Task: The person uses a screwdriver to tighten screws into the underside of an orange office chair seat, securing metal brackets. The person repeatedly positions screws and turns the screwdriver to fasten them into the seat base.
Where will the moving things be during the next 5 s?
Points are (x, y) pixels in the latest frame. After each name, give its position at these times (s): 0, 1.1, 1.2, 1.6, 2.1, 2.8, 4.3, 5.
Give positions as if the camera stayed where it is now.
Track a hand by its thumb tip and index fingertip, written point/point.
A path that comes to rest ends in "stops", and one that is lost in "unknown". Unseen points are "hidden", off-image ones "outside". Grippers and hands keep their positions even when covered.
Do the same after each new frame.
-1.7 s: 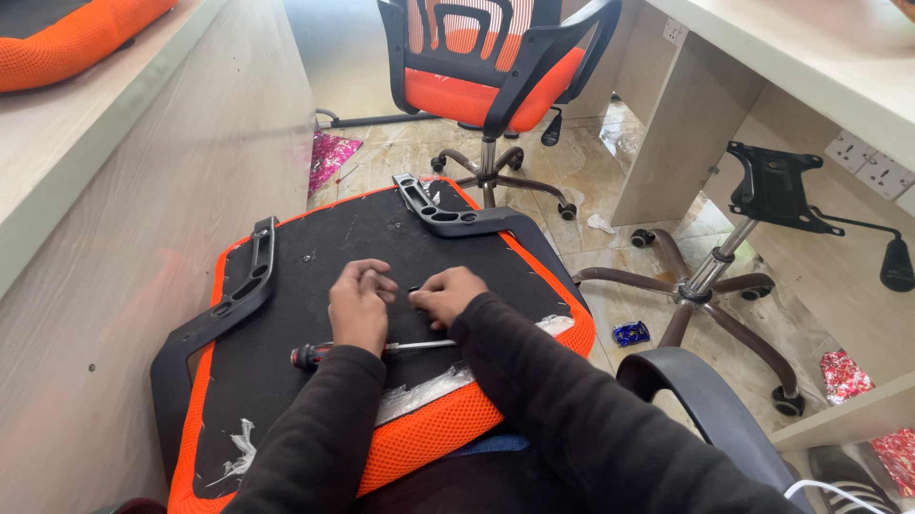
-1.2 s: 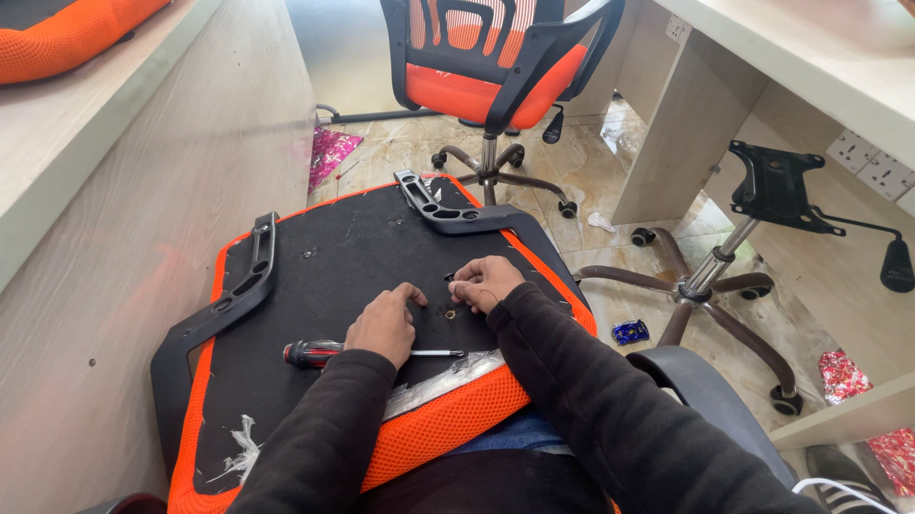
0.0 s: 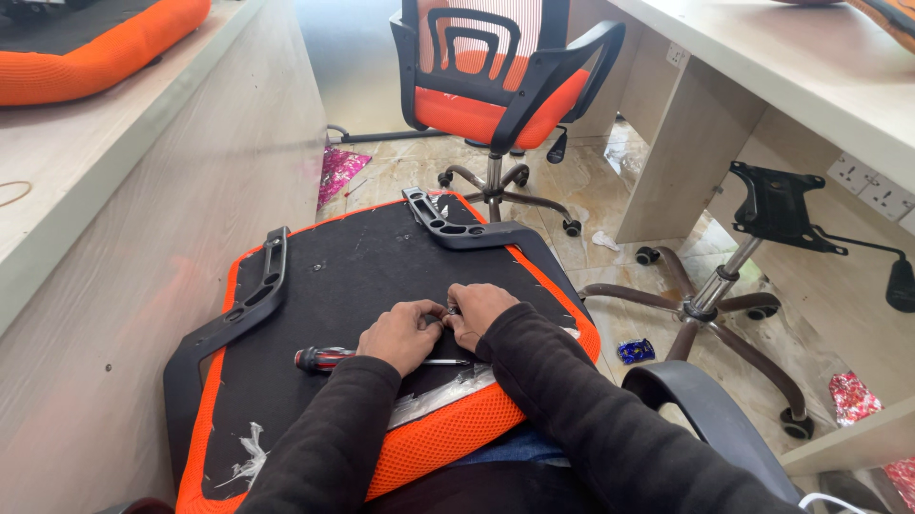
left hand: (436, 325)/(440, 315) (447, 329)/(440, 311) (439, 326)/(441, 308) (449, 326)/(442, 312) (443, 322)/(444, 312) (451, 328)/(441, 316) (434, 319)/(442, 299) (411, 282)/(410, 276)
right hand: (450, 319)/(456, 306) (433, 319)/(468, 323) (436, 319)/(459, 308) (442, 318)/(448, 305) (442, 315)/(462, 308) (442, 316)/(450, 309) (441, 315)/(455, 300) (437, 323)/(459, 310)

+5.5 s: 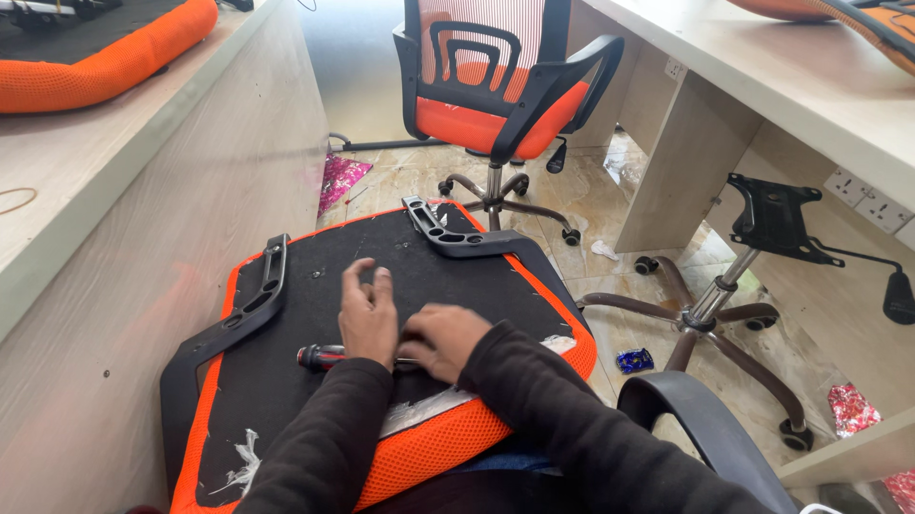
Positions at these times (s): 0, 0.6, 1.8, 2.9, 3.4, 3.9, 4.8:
red and black screwdriver: (337, 357) (408, 271) (437, 244) (453, 248) (432, 254) stops
left hand: (382, 274)/(373, 266) (394, 272)/(384, 277) (457, 328)/(447, 318) (452, 321)/(449, 309) stops
right hand: (402, 353)/(409, 338) (434, 300)/(425, 300) (440, 283)/(432, 273) (440, 286)/(443, 281) (436, 291)/(445, 287) (440, 290)/(429, 287) (443, 294)/(444, 288)

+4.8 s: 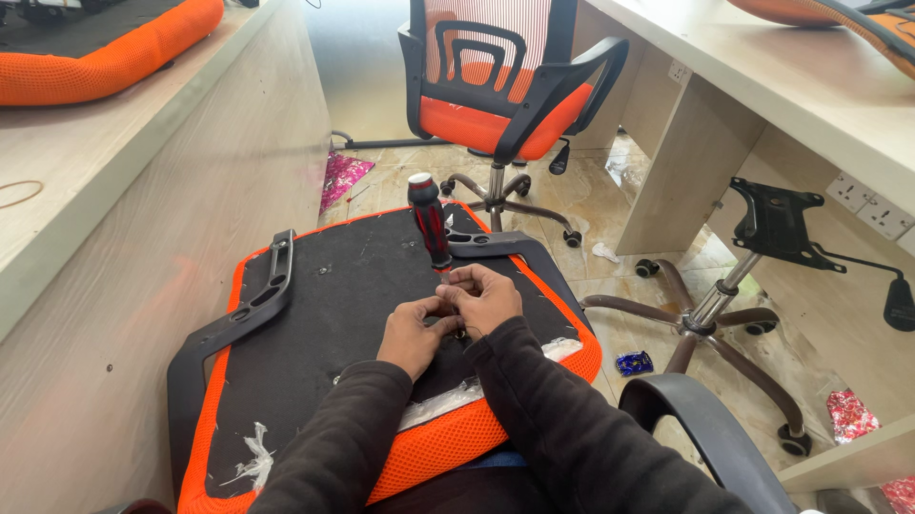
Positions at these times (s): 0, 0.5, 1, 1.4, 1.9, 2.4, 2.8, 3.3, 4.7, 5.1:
red and black screwdriver: (439, 253) (444, 248) (456, 251) (447, 250) (447, 251) (459, 261) (453, 258) (449, 256) (440, 263) (453, 265)

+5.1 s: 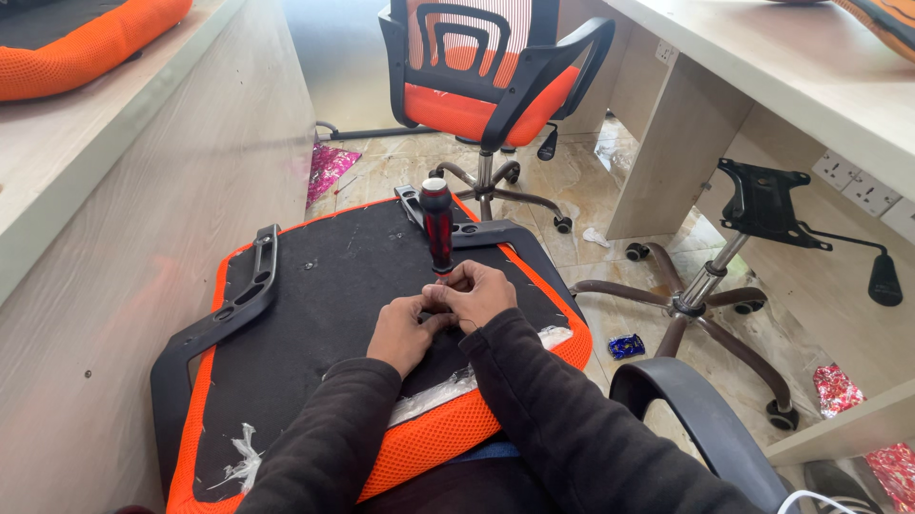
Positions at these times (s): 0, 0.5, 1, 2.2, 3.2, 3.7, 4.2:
red and black screwdriver: (440, 256) (440, 247) (434, 257) (430, 252) (467, 236) (321, 272) (296, 293)
orange chair seat with black underside and armrests: (375, 331) (375, 331) (375, 331) (375, 331) (375, 331) (389, 315) (388, 314)
left hand: (450, 317)/(452, 311) (449, 317)/(450, 307) (450, 319)/(448, 313) (448, 319)/(449, 313) (338, 279)/(349, 285) (278, 343)/(291, 327) (311, 374)/(320, 353)
right hand: (434, 291)/(444, 291) (437, 281)/(431, 275) (433, 292)/(446, 289) (431, 263)/(416, 253) (460, 244)/(448, 241) (317, 284)/(305, 277) (298, 308)/(290, 293)

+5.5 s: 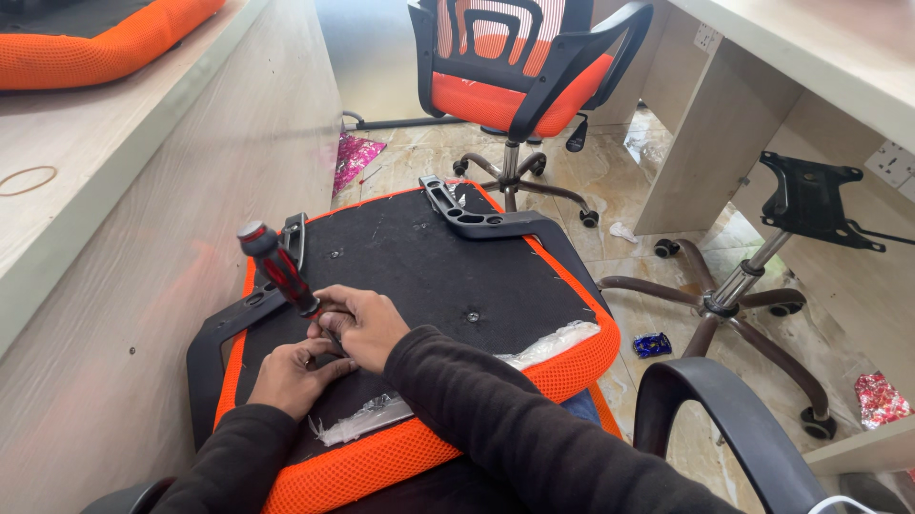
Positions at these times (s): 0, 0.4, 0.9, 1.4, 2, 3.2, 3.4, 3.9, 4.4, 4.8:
red and black screwdriver: (296, 291) (299, 295) (299, 292) (305, 286) (309, 288) (309, 287) (306, 286) (311, 280) (304, 283) (294, 285)
right hand: (322, 315)/(308, 300) (326, 329)/(319, 317) (323, 329)/(319, 308) (323, 327)/(313, 321) (328, 328)/(329, 308) (328, 330)/(325, 323) (325, 322)/(313, 314) (324, 322)/(316, 317) (317, 334)/(319, 324) (316, 337)/(315, 322)

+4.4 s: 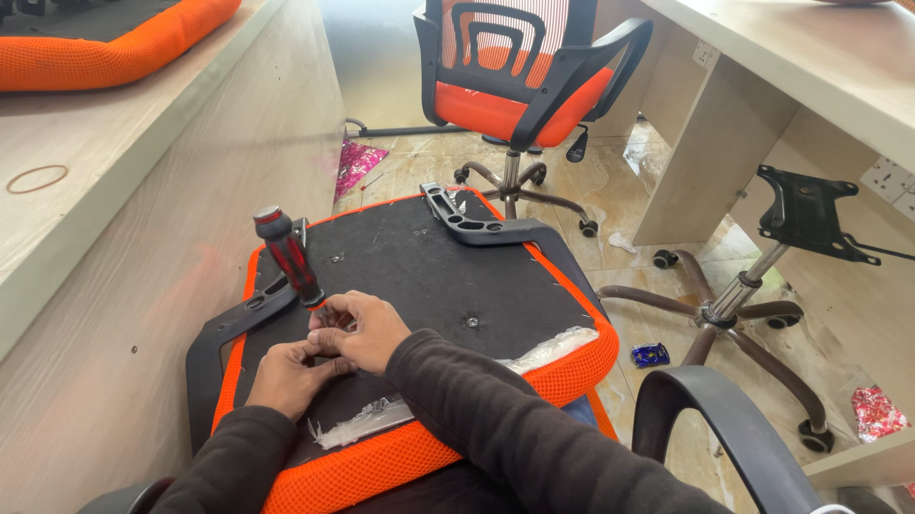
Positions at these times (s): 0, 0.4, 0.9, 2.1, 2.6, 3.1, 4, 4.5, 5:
red and black screwdriver: (306, 286) (296, 288) (302, 288) (303, 285) (300, 288) (308, 289) (343, 345) (329, 342) (329, 342)
left hand: (350, 363)/(349, 353) (349, 362)/(351, 348) (348, 364)/(346, 354) (338, 355)/(342, 342) (340, 356)/(342, 343) (346, 360)/(343, 350) (327, 341)/(320, 334) (320, 338)/(317, 334) (319, 338)/(318, 334)
right hand: (318, 337)/(320, 327) (317, 340)/(316, 325) (321, 333)/(321, 327) (321, 319)/(313, 317) (318, 332)/(316, 321) (322, 328)/(320, 317) (371, 354)/(358, 336) (336, 370)/(339, 347) (340, 377)/(349, 356)

